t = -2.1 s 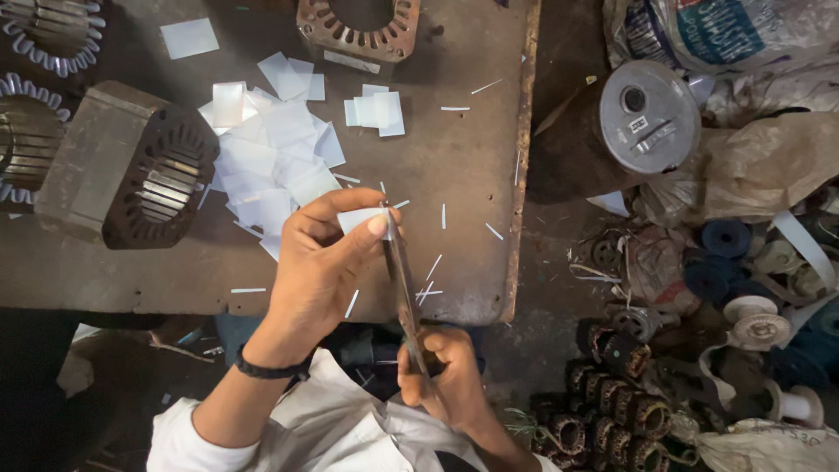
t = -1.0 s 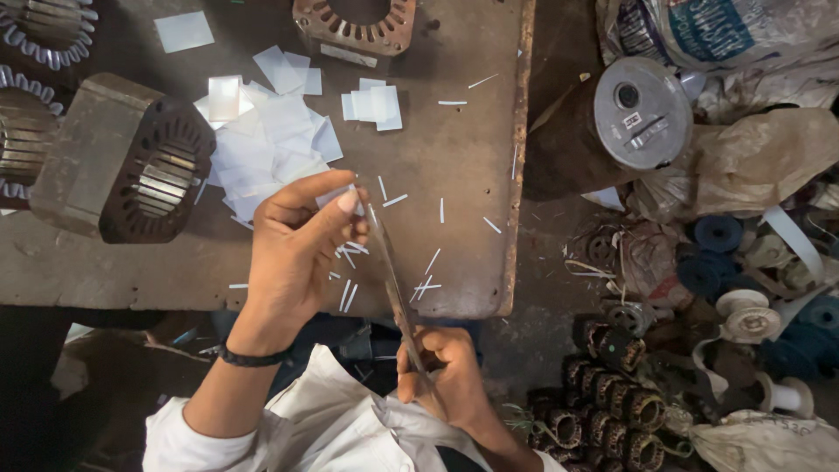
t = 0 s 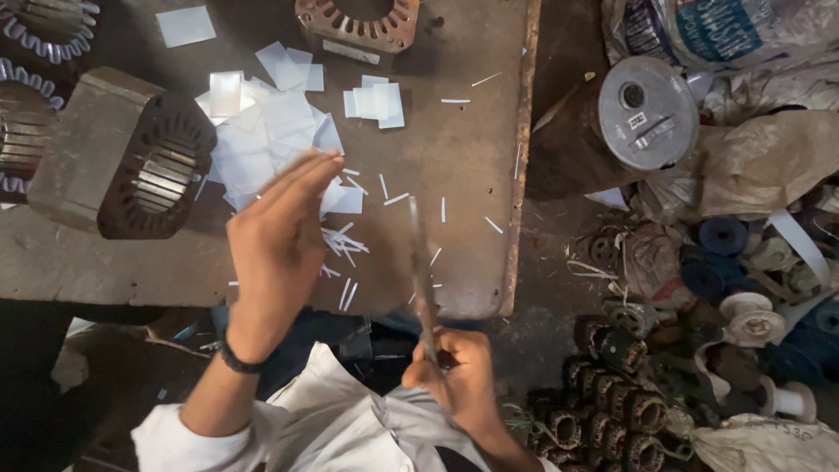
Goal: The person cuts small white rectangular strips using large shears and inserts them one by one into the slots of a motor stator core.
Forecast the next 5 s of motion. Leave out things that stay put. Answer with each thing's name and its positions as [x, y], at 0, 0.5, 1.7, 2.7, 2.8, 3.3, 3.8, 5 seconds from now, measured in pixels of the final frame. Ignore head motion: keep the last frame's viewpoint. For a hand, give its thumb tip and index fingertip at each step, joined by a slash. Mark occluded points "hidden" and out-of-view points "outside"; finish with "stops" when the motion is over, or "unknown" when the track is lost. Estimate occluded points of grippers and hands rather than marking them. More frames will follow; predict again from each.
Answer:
large metal shears: [426, 308] [459, 296] [492, 256] [407, 308] [408, 311] [411, 310] stops
small white rectangular strip: [389, 105] [389, 105] [388, 150] [362, 209] [365, 215] [361, 221] [349, 202] [345, 185]
left hand: [319, 192]/[334, 161] [337, 200]/[329, 148] [388, 139]/[400, 140] [372, 210]/[376, 186] [377, 217]/[381, 191] [360, 202]/[349, 193] [337, 195]/[352, 178] [341, 193]/[348, 165]
right hand: [399, 375]/[420, 368] [426, 354]/[442, 355] [451, 296]/[462, 294] [405, 396]/[405, 361] [406, 398]/[406, 364] [393, 376]/[415, 369] [394, 382]/[416, 367] [396, 362]/[412, 366]

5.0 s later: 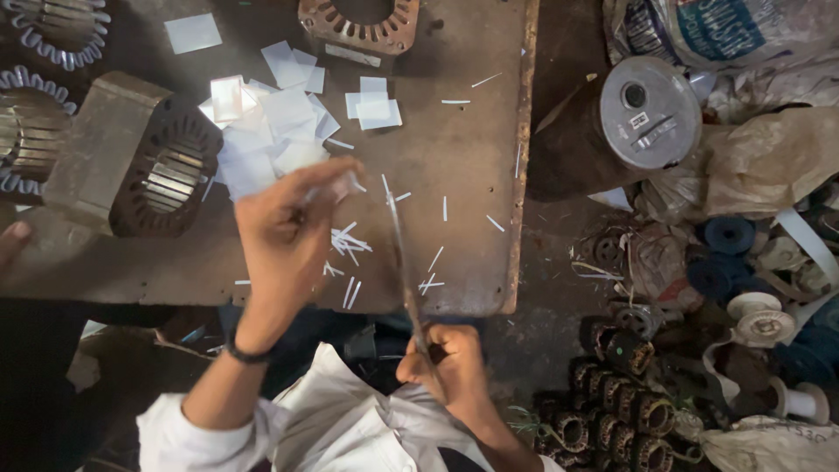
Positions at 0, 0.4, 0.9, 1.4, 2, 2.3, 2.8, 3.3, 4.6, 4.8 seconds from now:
large metal shears: [412, 305] [440, 302] [434, 300] [426, 305] [424, 309] [412, 314] [404, 313] stops
small white rectangular strip: [380, 115] [380, 115] [403, 167] [371, 208] [361, 222] [348, 214] [359, 218] [354, 211] [353, 220] [357, 232]
left hand: [337, 195]/[343, 167] [350, 148]/[375, 98] [359, 195]/[389, 169] [365, 216]/[374, 195] [358, 220]/[372, 201] [350, 211]/[358, 192] [367, 222]/[367, 191] [354, 211]/[360, 198] [361, 225]/[362, 196] [371, 236]/[375, 209]
right hand: [395, 363]/[412, 366] [423, 354]/[431, 364] [416, 354]/[426, 361] [409, 359]/[421, 364] [402, 376]/[420, 366] [402, 398]/[413, 374] [395, 395]/[411, 372] [393, 380]/[413, 370] [393, 404]/[408, 375] [405, 404]/[413, 374]

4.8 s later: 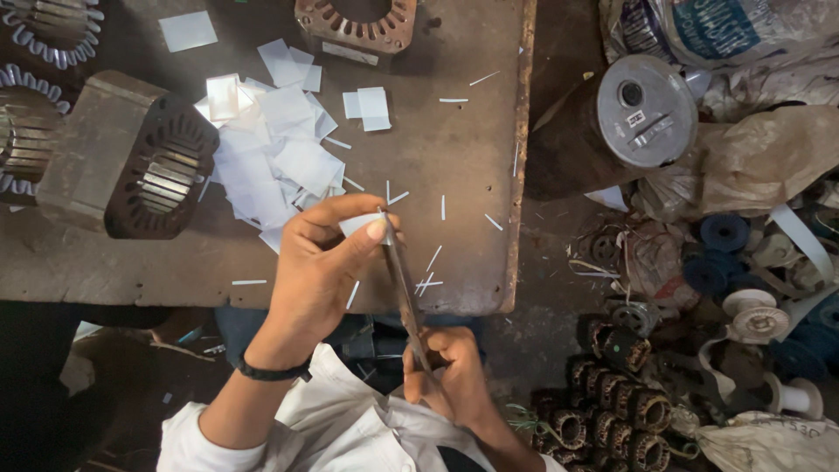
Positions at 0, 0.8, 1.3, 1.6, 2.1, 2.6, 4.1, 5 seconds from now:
large metal shears: [408, 312] [437, 300] [439, 299] [440, 299] [437, 298] [437, 297] [412, 303] [424, 297]
small white rectangular strip: [353, 105] [353, 105] hidden hidden hidden [345, 184] [375, 208] [357, 197]
small white rectangular strip: [374, 109] [374, 109] [393, 166] [400, 180] [383, 175] stops
left hand: [375, 231]/[379, 204] [397, 191]/[383, 133] [389, 197]/[406, 156] [395, 195]/[406, 148] [380, 181]/[387, 158] [354, 158]/[349, 159] [385, 211]/[387, 187] [358, 191]/[365, 179]
right hand: [407, 401]/[415, 371] [418, 354]/[431, 364] [418, 351]/[430, 354] [419, 349]/[431, 356] [419, 345]/[427, 354] [419, 348]/[427, 354] [408, 387]/[414, 360] [405, 357]/[424, 361]

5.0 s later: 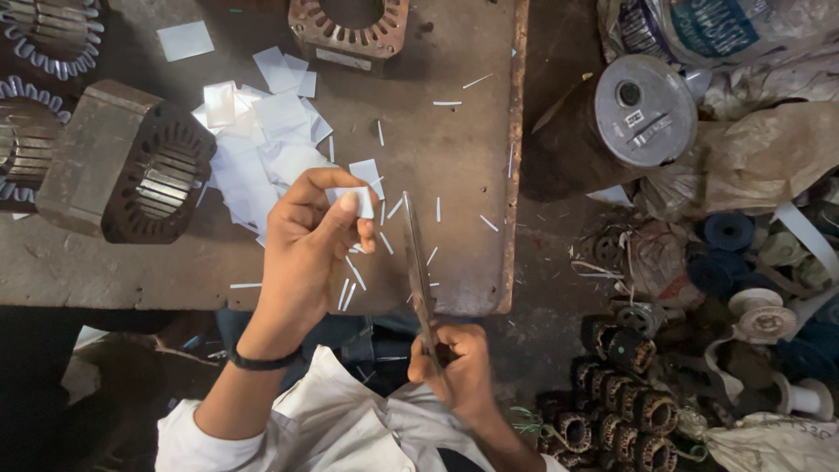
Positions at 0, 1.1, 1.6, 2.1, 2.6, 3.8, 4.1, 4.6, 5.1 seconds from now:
large metal shears: [421, 300] [409, 312] [434, 295] [444, 298] [417, 308] [454, 298] [432, 302] [405, 311] [405, 312]
small white rectangular strip: [351, 202] [359, 223] hidden hidden hidden hidden hidden hidden hidden
small white rectangular strip: [366, 176] [366, 176] [366, 176] [370, 190] [351, 199] [354, 211] [350, 193] [345, 193] [356, 204]
left hand: [351, 196]/[358, 185] [377, 223]/[379, 204] [371, 177]/[363, 138] [372, 184]/[375, 165] [361, 200]/[366, 180] [333, 189]/[331, 176] [352, 196]/[358, 172] [351, 195]/[347, 175] [364, 206]/[361, 181]
right hand: [402, 360]/[422, 364] [393, 370]/[414, 370] [420, 349]/[430, 363] [426, 356]/[432, 366] [412, 389]/[419, 371] [469, 383]/[437, 366] [442, 389]/[425, 369] [420, 396]/[410, 373] [408, 393]/[412, 370]

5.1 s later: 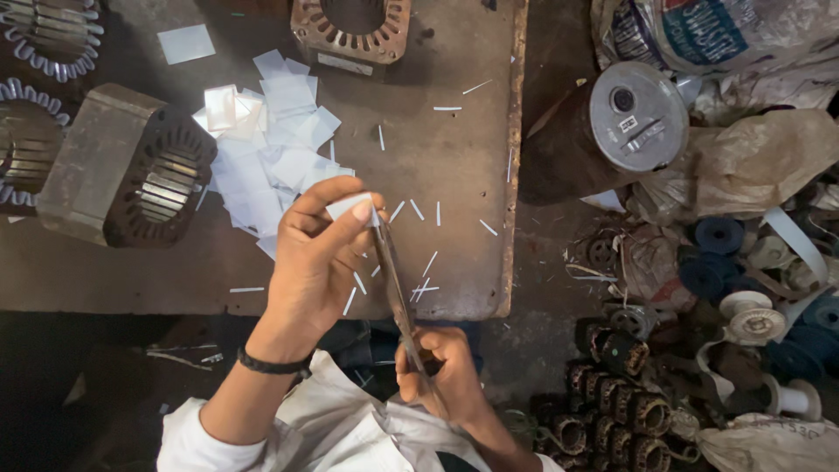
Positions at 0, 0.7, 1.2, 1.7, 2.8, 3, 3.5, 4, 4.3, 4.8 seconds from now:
large metal shears: [401, 315] [463, 294] [463, 127] stops
pile of white insulation sheets: [269, 156] [269, 156] [269, 156] [269, 156] [269, 156] [269, 156] [282, 136] [308, 127] [307, 135] [360, 139]
small white rectangular strip: [351, 210] [360, 216] [405, 241] [420, 273] [395, 276] [398, 273] [417, 252] [416, 247] [408, 247] [422, 238]
left hand: [360, 209]/[357, 185] [351, 218]/[361, 203] [388, 253]/[380, 243] [388, 282]/[399, 270] [383, 278]/[388, 265] [389, 273]/[391, 259] [365, 205]/[308, 134] [385, 182]/[314, 124] [382, 188]/[312, 142] [362, 105]/[278, 48]
right hand: [404, 397]/[408, 373] [430, 380]/[447, 352] [439, 245]/[451, 210] [434, 259]/[444, 262] [411, 274]/[403, 256] [415, 269]/[410, 254] [425, 258]/[426, 236] [421, 256]/[426, 231] [411, 260]/[416, 233] [425, 250]/[432, 224]

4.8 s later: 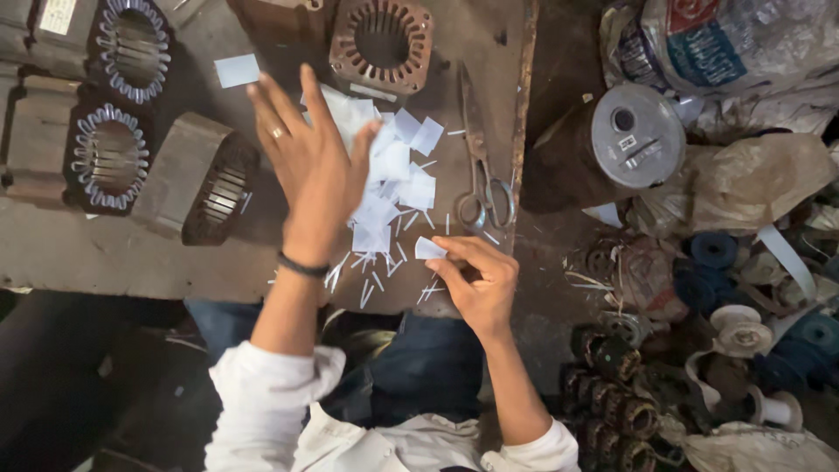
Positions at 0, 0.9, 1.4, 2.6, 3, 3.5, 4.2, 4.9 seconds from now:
stator core with empty slots: [195, 180] [195, 180] [195, 180] [195, 180] [195, 180] [189, 157] [308, 226] [303, 237]
pile of white insulation sheets: [374, 155] [356, 146] [367, 130] [365, 129] stops
small white rectangular strip: [430, 249] [432, 244] [436, 239] [436, 237] [434, 241] [429, 240] [372, 262] [346, 266]
left hand: [376, 121]/[298, 67] [403, 244]/[357, 148] [421, 176]/[387, 100] [400, 181]/[335, 118] [356, 240]/[294, 196] [225, 159]/[146, 106] [343, 232]/[313, 171] [333, 242]/[300, 185]
right hand: [432, 260]/[439, 236] [433, 256]/[441, 234] [436, 251]/[444, 229] [434, 252]/[444, 225] [436, 249]/[444, 230] [438, 246]/[442, 236] [388, 264]/[394, 255] [340, 258]/[348, 245]

